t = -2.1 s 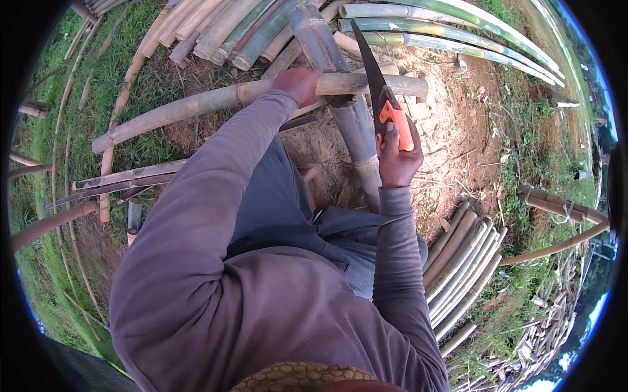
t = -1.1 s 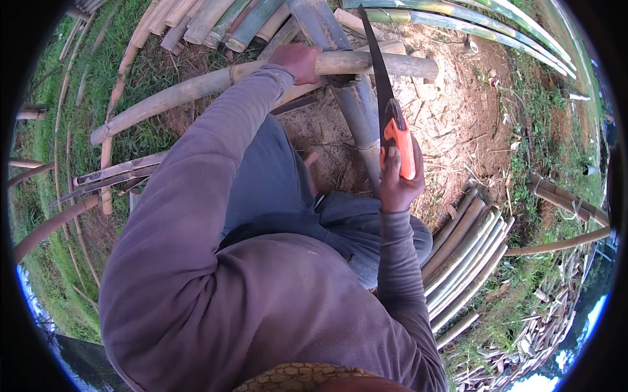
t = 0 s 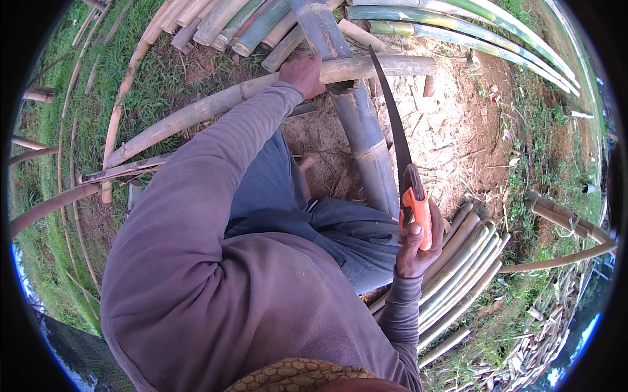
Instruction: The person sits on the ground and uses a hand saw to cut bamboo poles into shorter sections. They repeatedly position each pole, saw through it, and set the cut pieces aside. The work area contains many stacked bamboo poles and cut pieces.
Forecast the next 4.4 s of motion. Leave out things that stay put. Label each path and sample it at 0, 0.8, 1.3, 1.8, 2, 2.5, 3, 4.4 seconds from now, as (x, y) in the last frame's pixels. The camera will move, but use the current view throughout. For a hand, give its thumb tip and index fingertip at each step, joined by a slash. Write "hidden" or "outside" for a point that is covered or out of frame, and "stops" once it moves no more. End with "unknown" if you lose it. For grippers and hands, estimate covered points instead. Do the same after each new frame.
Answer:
hand saw with orange handle: (404, 159) (393, 114) (394, 120) (391, 115) (385, 90) (387, 104) (382, 87) (390, 92)
tan bamboo pole: (234, 96) (235, 96) (229, 97) (227, 96) (218, 102) (218, 101) (229, 99) (239, 91)
right hand: (415, 223)/(424, 202) (408, 158)/(414, 143) (410, 165)/(414, 149) (406, 156)/(412, 141) (400, 135)/(410, 120) (398, 146)/(408, 131) (391, 126)/(401, 113) (399, 141)/(410, 125)

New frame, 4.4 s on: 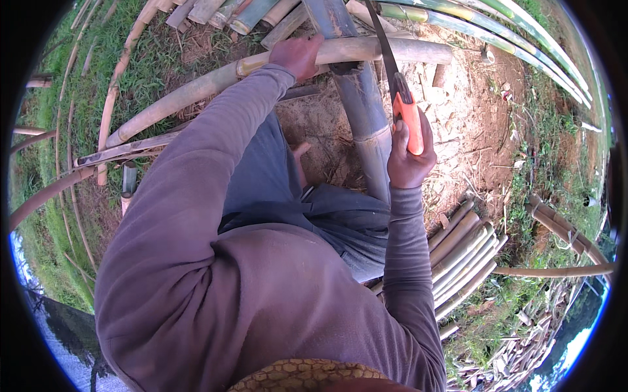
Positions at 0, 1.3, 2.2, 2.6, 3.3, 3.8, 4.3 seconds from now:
hand saw with orange handle: (395, 78) (450, 129) stops
tan bamboo pole: (234, 73) (256, 62) (290, 42) (237, 65) hidden (560, 274) (427, 311)
short bamboo offcut: hidden (399, 88) (498, 273) hidden hidden hidden hidden
left hand: (313, 65)/(313, 45) (311, 66)/(309, 46) (287, 50)/(291, 18) (213, 74)/(205, 44) unknown
right hand: (402, 133)/(415, 117) (415, 125)/(427, 105) (484, 259)/(472, 249) outside (369, 260)/(498, 236) (520, 304)/(556, 325) (403, 311)/(421, 314)

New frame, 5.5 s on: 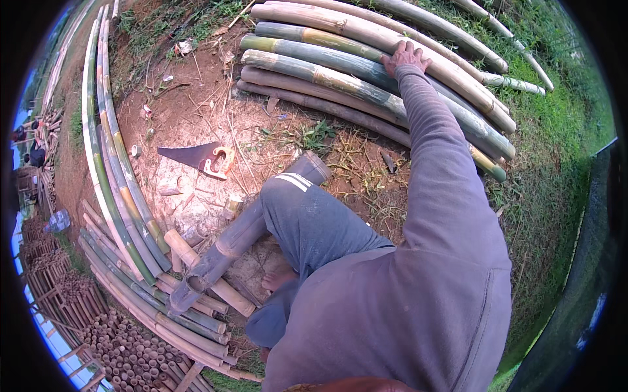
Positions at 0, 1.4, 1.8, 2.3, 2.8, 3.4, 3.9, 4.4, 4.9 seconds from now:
tan bamboo pole: (397, 45) (326, 32) (326, 32) (326, 32) (326, 32) (326, 32) (326, 32) (326, 32) hidden
long green bamboo pole: (120, 152) (126, 171) (117, 188) (104, 242) (166, 284) (192, 330) (227, 281) (231, 326) (233, 342)
left hand: (248, 339)/(253, 337) (173, 237)/(178, 240) (157, 239)/(161, 237) (172, 262)/(174, 267) outside outside (279, 391)/(277, 383) (284, 381)/(292, 368) (261, 361)/(264, 352)
right hand: (384, 57)/(405, 43) (288, 205)/(275, 188) (289, 202)/(278, 185) (283, 193)/(271, 179) (173, 229)/(182, 220) (205, 323)/(209, 314) (209, 241)/(192, 233) (192, 215)/(173, 223) (195, 228)/(176, 237)

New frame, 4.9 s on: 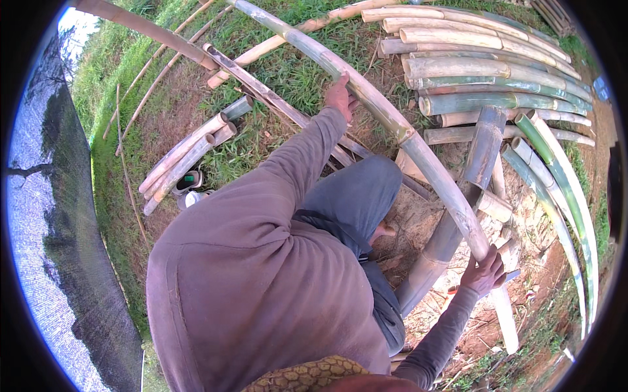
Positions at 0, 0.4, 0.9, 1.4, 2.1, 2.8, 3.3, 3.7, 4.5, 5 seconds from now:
hand saw with orange handle: (508, 277) (508, 277) (508, 277) (508, 277) (508, 277) (508, 277) (508, 277) (508, 277) (508, 277) (477, 292)
long green bamboo pole: (404, 132) (410, 134) (379, 105) (379, 105) (379, 105) (379, 105) (379, 105) (379, 105) (443, 157) (442, 158)
thin pale bamboo strip: (275, 102) (275, 102) (278, 111) (313, 113) (279, 135) (307, 105) (310, 99) (335, 101) (430, 134) (428, 139)
weathered split bamboo slat: (273, 97) (273, 97) (278, 105) (307, 95) (302, 84) stops
left hand: (345, 73)/(347, 79) (326, 130)/(317, 112) (327, 153)/(332, 143) (349, 127)/(348, 121) (341, 178)/(340, 166) (363, 152)/(359, 143) (364, 148)/(361, 137) (376, 145)/(372, 135) (434, 160)/(447, 152) (433, 157)/(447, 151)
right hand: (475, 256)/(494, 244) (462, 215)/(483, 202) (403, 285)/(419, 283) (402, 261)/(425, 253) (401, 251)/(416, 241) (419, 230)/(432, 218) (420, 224)/(434, 214) (428, 222)/(441, 212) (469, 193)/(487, 187) (439, 301)/(450, 298)

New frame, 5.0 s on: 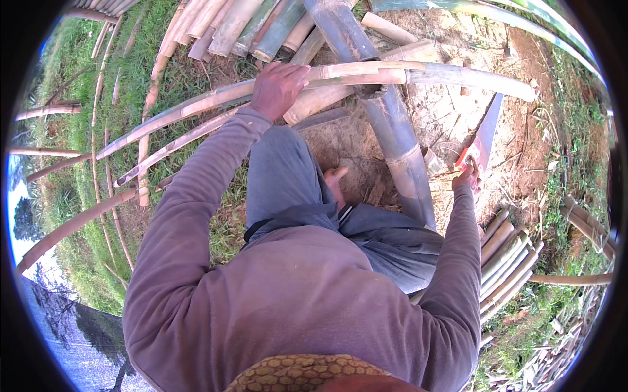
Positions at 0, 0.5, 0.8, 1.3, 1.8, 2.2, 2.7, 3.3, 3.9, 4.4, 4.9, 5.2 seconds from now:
hand saw with orange handle: (483, 140) (489, 182) (461, 223) (400, 202) (396, 204) (399, 199) (438, 210) (421, 131) (424, 133) (423, 138) (422, 139) (424, 118)
long green bamboo pole: (309, 77) (313, 77) (306, 77) (300, 76) (297, 81) (300, 76) (297, 78) (309, 76) (313, 75) (317, 75) stops
thin pale bamboo strip: (270, 83) (270, 82) (262, 85) (251, 87) (250, 89) (254, 86) (251, 119) (214, 127) stops
left hand: (304, 85)/(308, 67) (304, 82)/(308, 67) (305, 80)/(308, 65) (308, 78)/(311, 65) (309, 78)/(311, 64) (308, 75)/(309, 62) (320, 106)/(316, 82) (349, 86)/(333, 59) (350, 86)/(333, 60) (405, 65)/(392, 57) stops
right hand: (459, 177)/(466, 165) (480, 201)/(483, 203) (426, 284)/(436, 277) (393, 262)/(402, 254) (388, 258)/(393, 257) (392, 255)/(396, 256) (418, 280)/(422, 272) (422, 191)/(442, 175) (427, 190)/(444, 175) (422, 191)/(444, 175) (423, 194)/(442, 178) (428, 166)/(441, 151)

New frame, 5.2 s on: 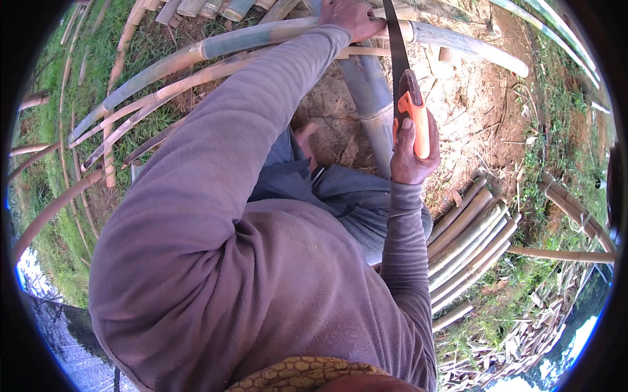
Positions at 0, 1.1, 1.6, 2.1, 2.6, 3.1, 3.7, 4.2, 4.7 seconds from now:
hand saw with orange handle: (403, 71) (401, 55) (403, 39) (402, 66) (404, 106) (407, 136) (403, 120) (407, 139) (403, 114)
long green bamboo pole: (291, 30) (283, 31) stops
left hand: (382, 23)/(368, 16) (278, 49)/(274, 23) (278, 44)/(275, 24) (278, 45)/(275, 27) (272, 45)/(272, 25) stops
right hand: (408, 119)/(421, 106) (409, 98)/(419, 87) (412, 80)/(422, 70) (418, 113)/(426, 100) (417, 156)/(428, 139) (412, 200)/(424, 181) (411, 171)/(423, 152) (410, 206)/(424, 187) (412, 179)/(425, 161)

